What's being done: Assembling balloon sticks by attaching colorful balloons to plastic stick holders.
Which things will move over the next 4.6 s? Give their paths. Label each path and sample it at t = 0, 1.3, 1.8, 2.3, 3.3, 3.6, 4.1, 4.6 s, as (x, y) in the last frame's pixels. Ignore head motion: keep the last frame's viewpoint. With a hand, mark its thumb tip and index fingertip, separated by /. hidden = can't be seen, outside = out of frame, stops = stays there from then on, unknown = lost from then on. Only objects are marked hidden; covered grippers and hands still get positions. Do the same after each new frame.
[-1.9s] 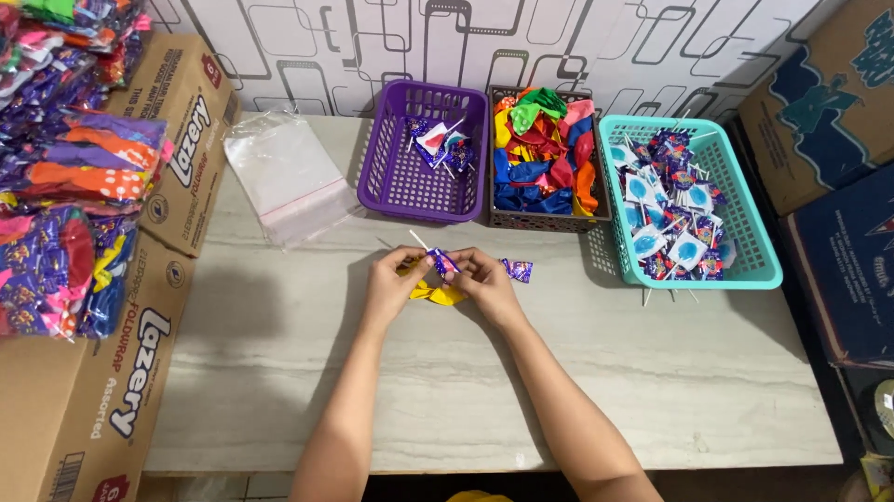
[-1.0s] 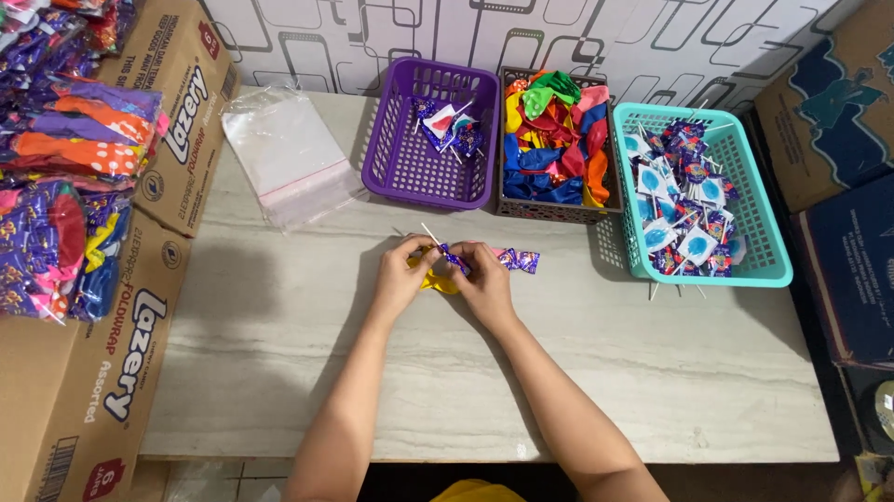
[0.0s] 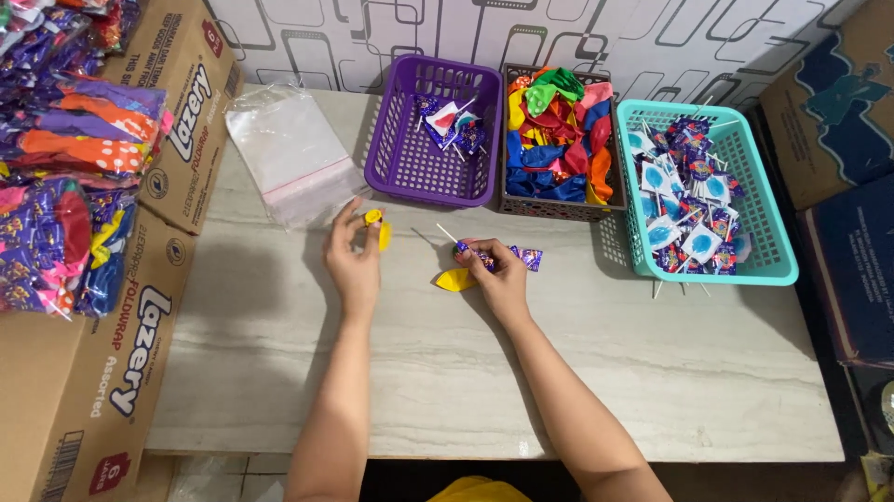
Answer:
yellow balloon: (379, 229) (428, 234) (439, 232) (437, 229) (449, 220) (443, 220) (451, 224) (451, 235)
purple-wrapped lollipop: (469, 252) (457, 256) (455, 256) (460, 259) (456, 257) (457, 256) (456, 263) (494, 249)
left hand: (372, 225)/(353, 197) (441, 252)/(454, 246) (447, 256)/(454, 249) (450, 253)/(459, 246) (461, 274)/(456, 244) (455, 267)/(455, 248) (451, 270)/(452, 256) (435, 245)/(433, 217)
right hand: (463, 253)/(463, 249) (454, 257)/(451, 258) (456, 253)/(454, 248) (469, 246)/(461, 241) (460, 253)/(464, 242) (457, 255)/(462, 245) (455, 260)/(462, 255) (498, 248)/(492, 236)

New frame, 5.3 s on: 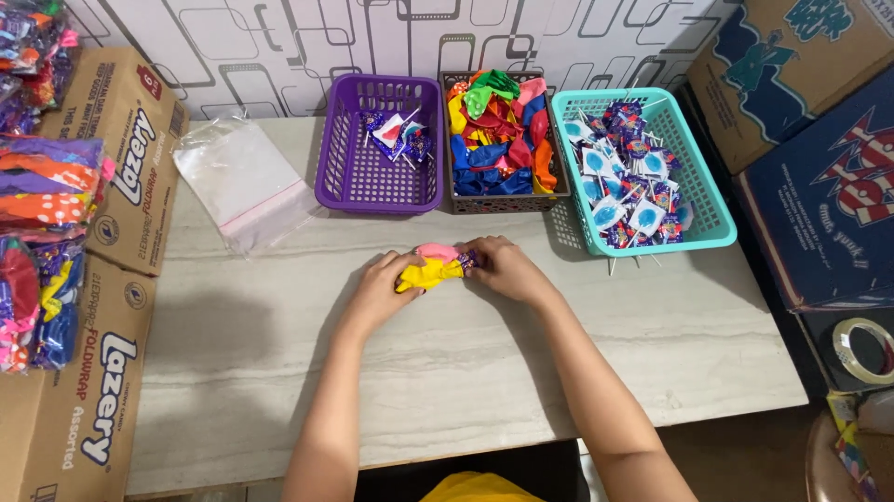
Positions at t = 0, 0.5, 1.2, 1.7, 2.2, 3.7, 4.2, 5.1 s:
yellow balloon: (423, 275) (451, 257) (445, 253) stops
purple-wrapped lollipop: (468, 261) (493, 269) (492, 279) stops
yellow balloon with lollipop attached: (437, 275) (454, 265) (441, 268) (441, 268) (441, 268) (441, 268) (441, 268) hidden
pink balloon with lollipop attached: (439, 252) (471, 250) stops
blue balloon: hidden hidden (489, 152) (493, 152) (474, 126) (307, 158) (306, 171) (384, 254)
purple-wrapped lollipop: (388, 132) (388, 132) (388, 132) (388, 132) (388, 132) (384, 155) (379, 155) (416, 230)
left hand: (417, 292)/(424, 264) (435, 266)/(436, 259) (453, 163)/(457, 159) (478, 154)/(474, 154) (444, 130)/(458, 114) (313, 151)/(319, 145) (317, 168)/(315, 163) (412, 243)/(406, 235)
right hand: (467, 274)/(461, 250) (500, 269)/(501, 249) (510, 168)/(505, 158) (506, 158)/(503, 147) (505, 137)/(499, 138) (377, 172)/(384, 140) (386, 144)/(382, 137) (425, 236)/(430, 226)

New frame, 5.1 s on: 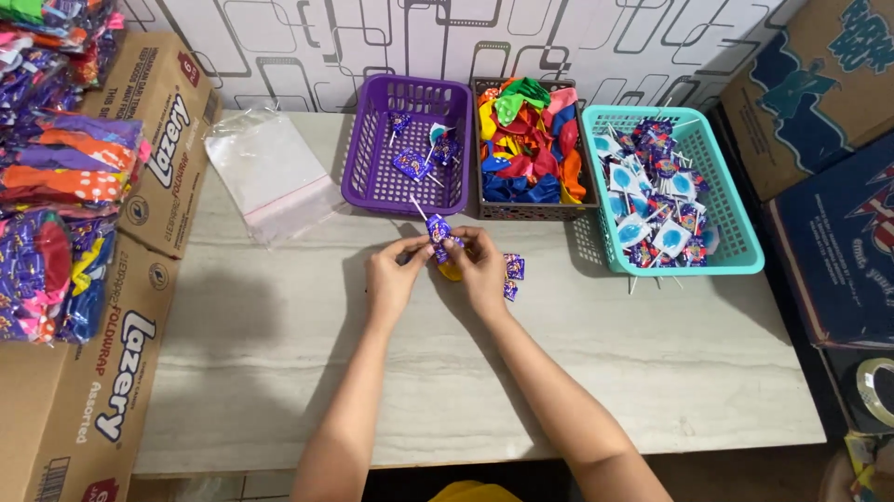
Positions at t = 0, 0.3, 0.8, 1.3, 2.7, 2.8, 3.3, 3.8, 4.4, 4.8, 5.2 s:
blue balloon: (405, 257) (401, 259) (397, 265) (394, 262) (378, 237) (381, 238) (399, 253) (410, 257) (415, 233) stops
purple-wrapped lollipop: (439, 234) (431, 239) (426, 248) (422, 255) (437, 261) (437, 265) (441, 266) (437, 264) (443, 268) stops
left hand: (434, 247)/(429, 239) (430, 247)/(424, 241) (423, 249)/(419, 240) (414, 245)/(415, 249) (379, 238)/(370, 226) (385, 244)/(375, 226) (401, 252)/(404, 230) (423, 262)/(434, 244) (427, 259)/(428, 253) stops
right hand: (448, 242)/(453, 232) (431, 253)/(436, 236) (433, 257)/(432, 251) (426, 267)/(426, 250) (430, 270)/(436, 261) (430, 272)/(435, 264) (440, 269)/(444, 272) (440, 262)/(447, 270) (442, 257)/(440, 248) (442, 261)/(444, 248) (435, 271)/(440, 252)

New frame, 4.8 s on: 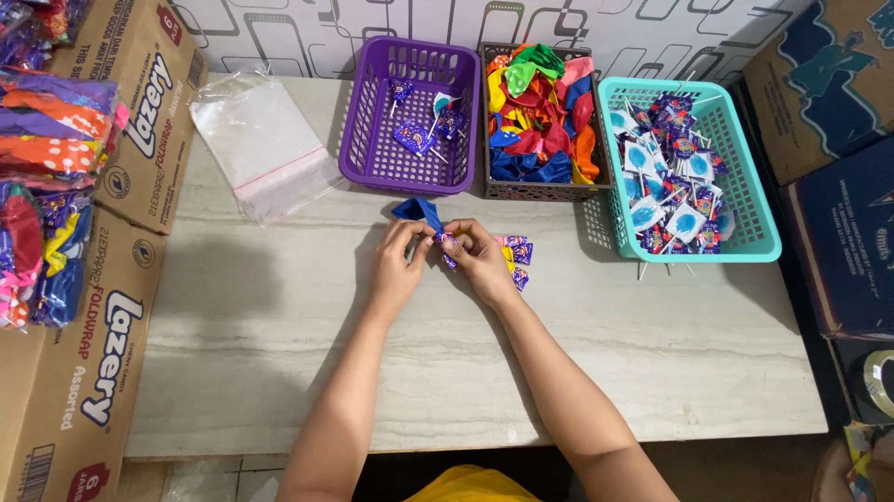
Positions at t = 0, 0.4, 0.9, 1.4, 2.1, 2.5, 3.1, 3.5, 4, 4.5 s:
blue balloon: (418, 212) (419, 212) (421, 205) (421, 205) (408, 215) (415, 213) (425, 207) (436, 207) (430, 203) (415, 206)
left hand: (430, 235)/(430, 235) (429, 235)/(430, 236) (430, 236)/(433, 240) (427, 232)/(434, 217) (409, 225)/(399, 196) (414, 228)/(394, 191) (431, 235)/(429, 235) (429, 234)/(433, 236) (431, 237)/(436, 234) (428, 234)/(435, 212)
right hand: (446, 242)/(448, 228) (438, 252)/(443, 232) (441, 248)/(448, 227) (440, 248)/(446, 229) (429, 258)/(432, 232) (435, 254)/(438, 231) (443, 247)/(445, 229) (442, 249)/(446, 238) (445, 244)/(452, 230) (438, 250)/(445, 232)

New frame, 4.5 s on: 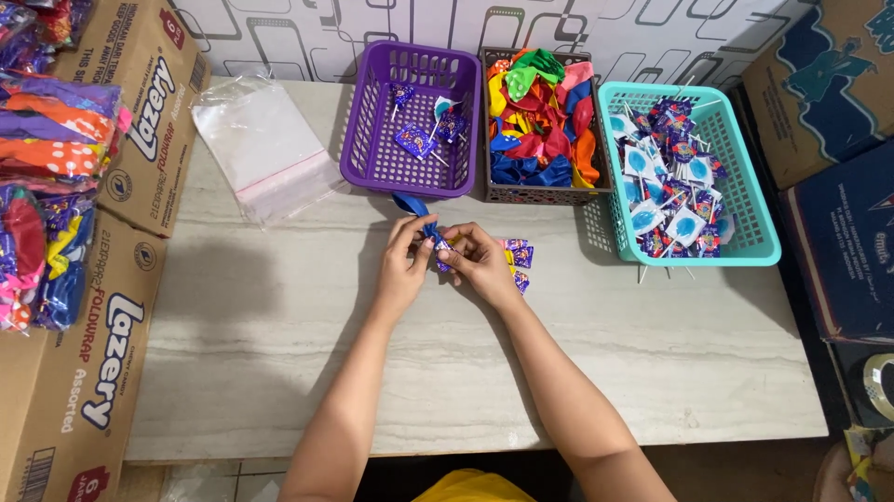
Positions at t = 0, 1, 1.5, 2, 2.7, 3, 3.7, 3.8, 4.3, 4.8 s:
pink balloon with lollipop attached: (503, 245) (503, 245) (503, 245) (503, 245) (503, 245) (500, 244) (491, 224) stops
blue balloon: (416, 209) (427, 214) (420, 212) (416, 209) (472, 259) (478, 268) (478, 259) stops
purple-wrapped lollipop: (443, 251) (441, 263) (439, 261) (443, 248) (523, 264) (521, 271) (533, 250) stops
left hand: (430, 237)/(436, 215) (435, 266)/(444, 222) (435, 260)/(433, 211) (430, 242)/(427, 204) (451, 257)/(455, 244) (464, 262)/(478, 240) (500, 169)/(510, 161) (507, 151)/(515, 148) (516, 129)/(529, 112) (536, 132)/(544, 109)
right hand: (439, 254)/(446, 235) (442, 255)/(438, 248) (442, 247)/(436, 241) (440, 253)/(440, 225) (522, 270)/(523, 253) (520, 287)/(524, 250) (580, 180)/(573, 165) (566, 163)/(558, 149) (544, 136)/(546, 122) (558, 131)/(559, 118)

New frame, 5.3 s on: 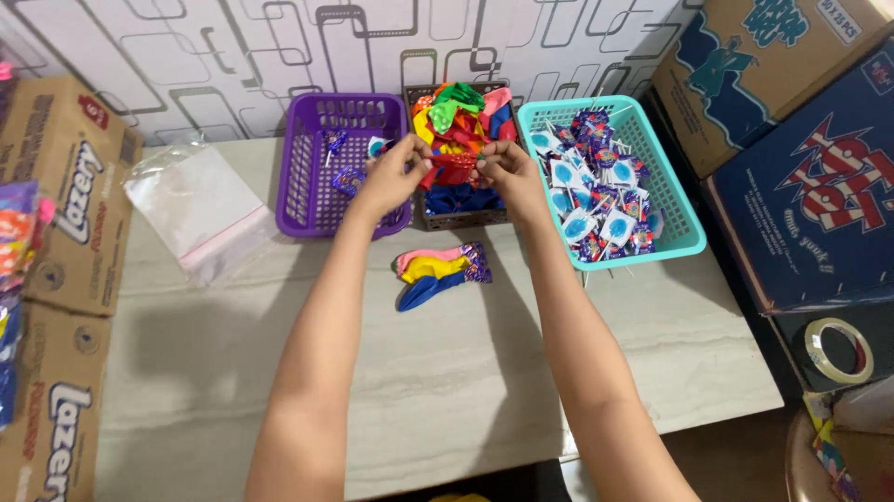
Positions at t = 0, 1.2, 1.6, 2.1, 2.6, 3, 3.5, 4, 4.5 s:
red polka-dot balloon: (453, 163) (266, 196) (245, 203) (307, 273) (308, 302) stops
purple-wrapped lollipop: (349, 181) (346, 184) (327, 175) (373, 251) (381, 268) (372, 276) stops
left hand: (429, 164)/(429, 157) (238, 184)/(244, 190) (227, 194)/(225, 205) (323, 270)/(314, 265) (365, 276)/(364, 272) stops
right hand: (477, 162)/(481, 152) (349, 201)/(343, 167) (330, 182)/(329, 169) (400, 243)/(380, 242) (380, 276)/(396, 265) (374, 284)/(383, 276) (371, 289)/(374, 269) (375, 288)/(381, 275) (387, 276)/(381, 269)

